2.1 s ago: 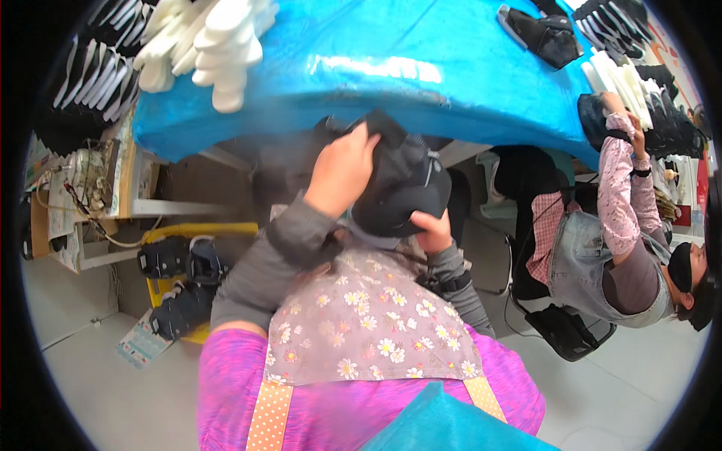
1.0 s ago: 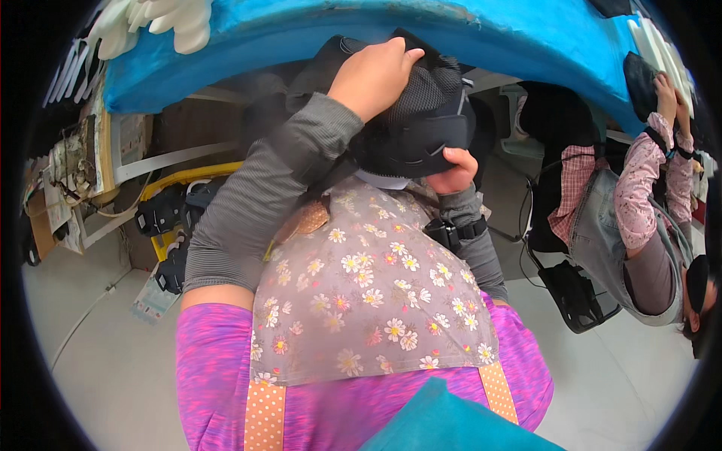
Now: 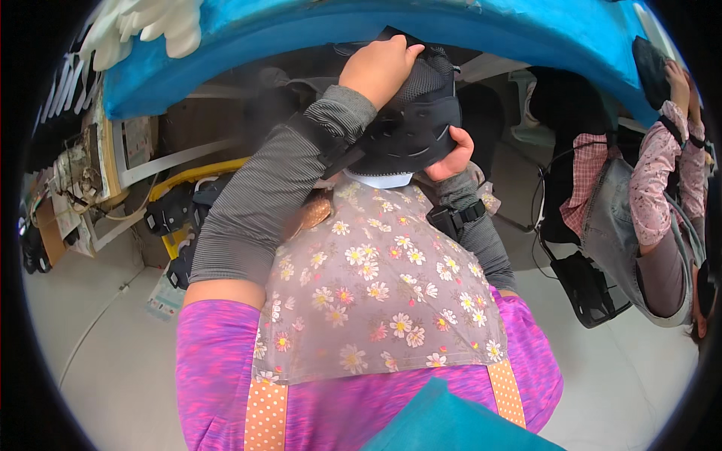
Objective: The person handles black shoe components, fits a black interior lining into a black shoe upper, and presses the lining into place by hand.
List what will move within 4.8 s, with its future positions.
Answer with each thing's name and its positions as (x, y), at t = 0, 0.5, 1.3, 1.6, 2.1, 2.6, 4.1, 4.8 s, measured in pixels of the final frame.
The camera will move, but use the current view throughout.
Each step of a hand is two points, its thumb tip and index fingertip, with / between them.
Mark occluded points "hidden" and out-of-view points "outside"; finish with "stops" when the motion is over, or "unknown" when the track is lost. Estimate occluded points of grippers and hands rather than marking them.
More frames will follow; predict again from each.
left hand: (419, 51)/(394, 54) (416, 52)/(390, 56) (412, 51)/(391, 51) (417, 44)/(389, 51) (404, 53)/(396, 45) (427, 38)/(393, 45) (407, 46)/(383, 56) (409, 45)/(386, 53)

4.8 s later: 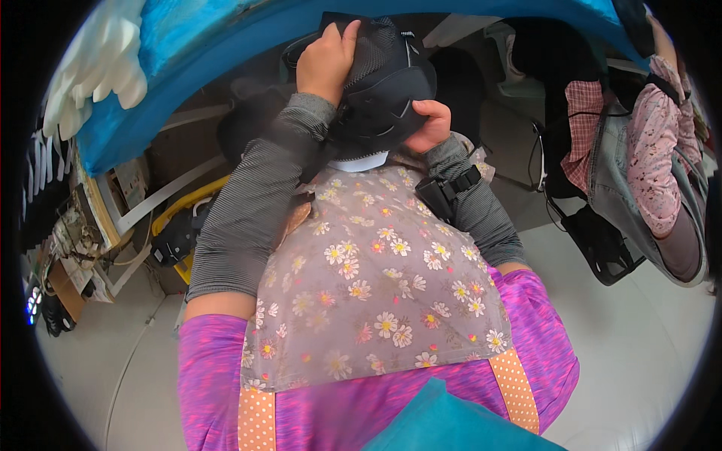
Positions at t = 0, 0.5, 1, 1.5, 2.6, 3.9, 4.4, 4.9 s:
black shoe upper with mesh lining: (384, 92) (375, 94) (378, 89) (371, 89) (381, 124) (354, 138) (338, 183) (350, 177)
left hand: (359, 29)/(339, 43) (355, 28)/(332, 47) (360, 29)/(340, 43) (351, 23)/(329, 43) outside (245, 68)/(246, 46) (224, 200)/(245, 178) (233, 220)/(188, 214)
right hand: (421, 102)/(385, 90) (420, 101)/(388, 87) (415, 103)/(381, 91) (420, 92)/(380, 81) (511, 112)/(412, 67) (345, 187)/(324, 107) (346, 203)/(314, 127) (347, 195)/(313, 123)

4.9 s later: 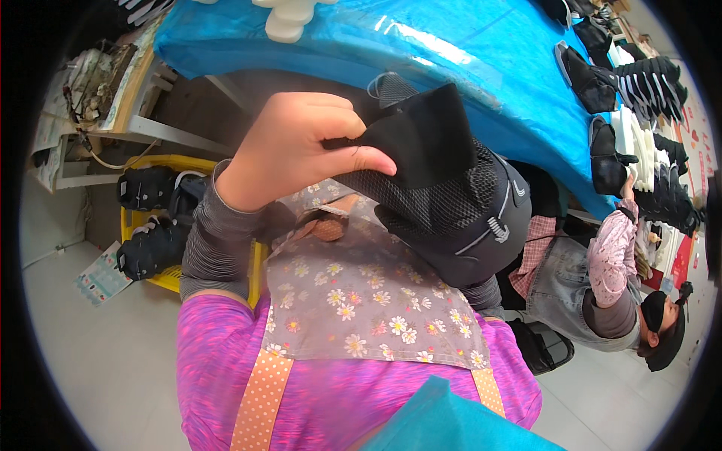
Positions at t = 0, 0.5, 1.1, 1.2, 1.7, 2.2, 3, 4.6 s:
black shoe upper with mesh lining: (453, 197) (465, 203) (444, 203) (442, 208) (432, 195) (437, 205) (448, 211) (464, 212)
left hand: (377, 176)/(347, 147) (417, 129)/(397, 106) (424, 121)/(418, 111) (421, 130)/(414, 122) (402, 120)/(390, 113) (427, 120)/(416, 110) (431, 128)/(421, 121) (427, 260)/(425, 196)
right hand: (410, 217)/(415, 161) (412, 201)/(417, 150) (418, 226)/(423, 176) (411, 226)/(415, 178) (393, 219)/(392, 179) (405, 223)/(407, 176) (419, 223)/(430, 172) (425, 225)/(452, 170)

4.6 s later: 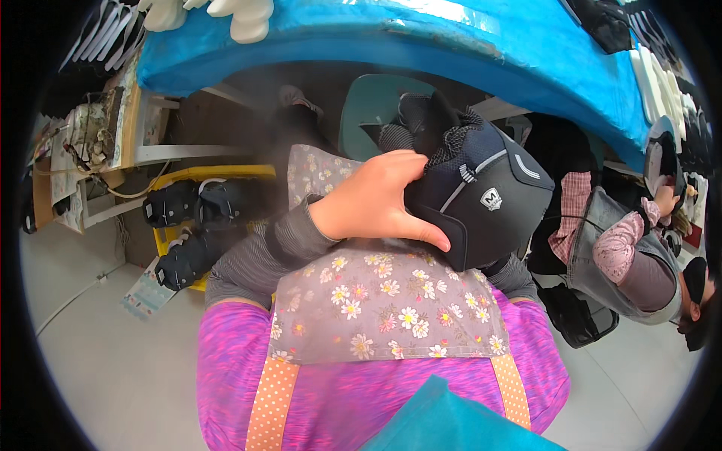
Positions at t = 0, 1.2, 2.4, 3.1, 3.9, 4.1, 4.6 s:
black shoe upper with mesh lining: (474, 186) (479, 156) (443, 177) (430, 178) (430, 178) (437, 182) (442, 185)
left hand: (437, 244)/(428, 171) (399, 169)/(417, 161) (425, 123)/(412, 120) (420, 118)/(399, 119) (419, 130)/(400, 132) (410, 132)/(396, 137) (417, 133)/(402, 138)
right hand: (430, 205)/(451, 140) (408, 178)/(456, 102) unknown

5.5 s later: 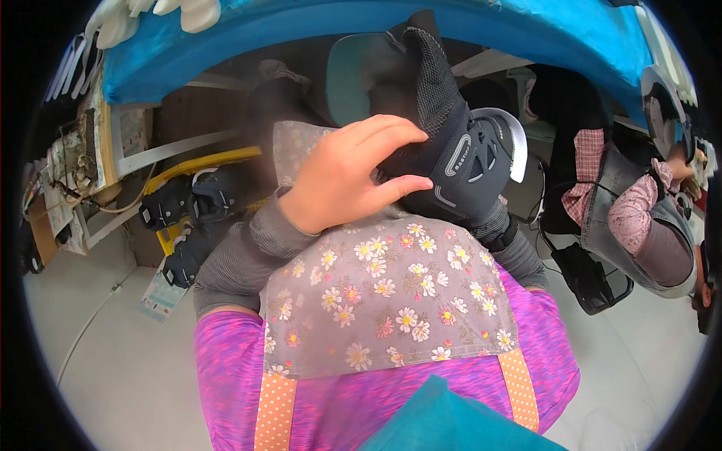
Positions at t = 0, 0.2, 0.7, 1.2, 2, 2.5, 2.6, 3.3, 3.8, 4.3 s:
black shoe upper with mesh lining: (460, 152) (459, 163) (461, 172) (462, 163) (465, 164) (411, 102) (396, 53) (378, 21) (331, 28) (316, 61)
left hand: (419, 179)/(419, 140) (424, 190)/(413, 139) (422, 206)/(425, 158) (417, 225)/(431, 189) (404, 210)/(415, 182) (225, 130)/(320, 17) (212, 121)/(297, 18) (231, 145)/(281, 47) (204, 184)/(217, 77) (226, 135)/(257, 84)

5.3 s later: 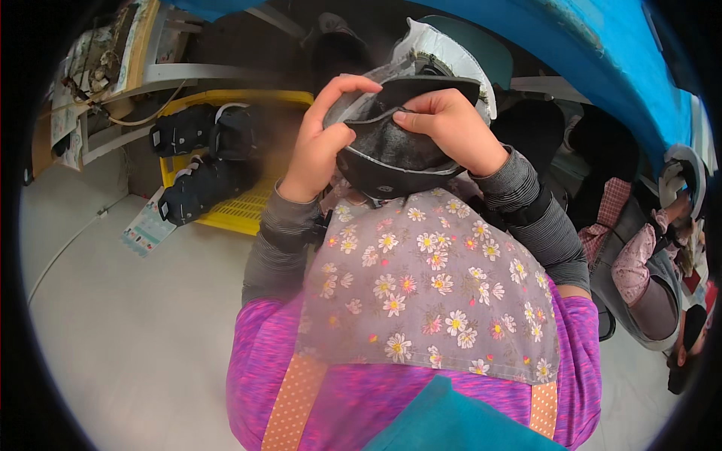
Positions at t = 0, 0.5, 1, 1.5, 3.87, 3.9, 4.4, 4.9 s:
black shoe upper with mesh lining: (400, 130) (408, 112) (418, 93) (427, 84) (421, 130) (421, 124) (425, 123) (426, 133)
left hand: (349, 134)/(374, 90) (352, 110)/(370, 73) (360, 85)/(379, 55) (367, 72)/(387, 45) (349, 145)/(355, 79) (348, 143)/(353, 80) (353, 137)/(358, 75) (352, 150)/(361, 90)
right hand: (399, 120)/(401, 122) (418, 143)/(415, 134) (430, 125)/(422, 116) (439, 110)/(430, 106) (385, 139)/(388, 128) (385, 161)/(388, 150) (382, 122)/(386, 114) (396, 143)/(397, 138)

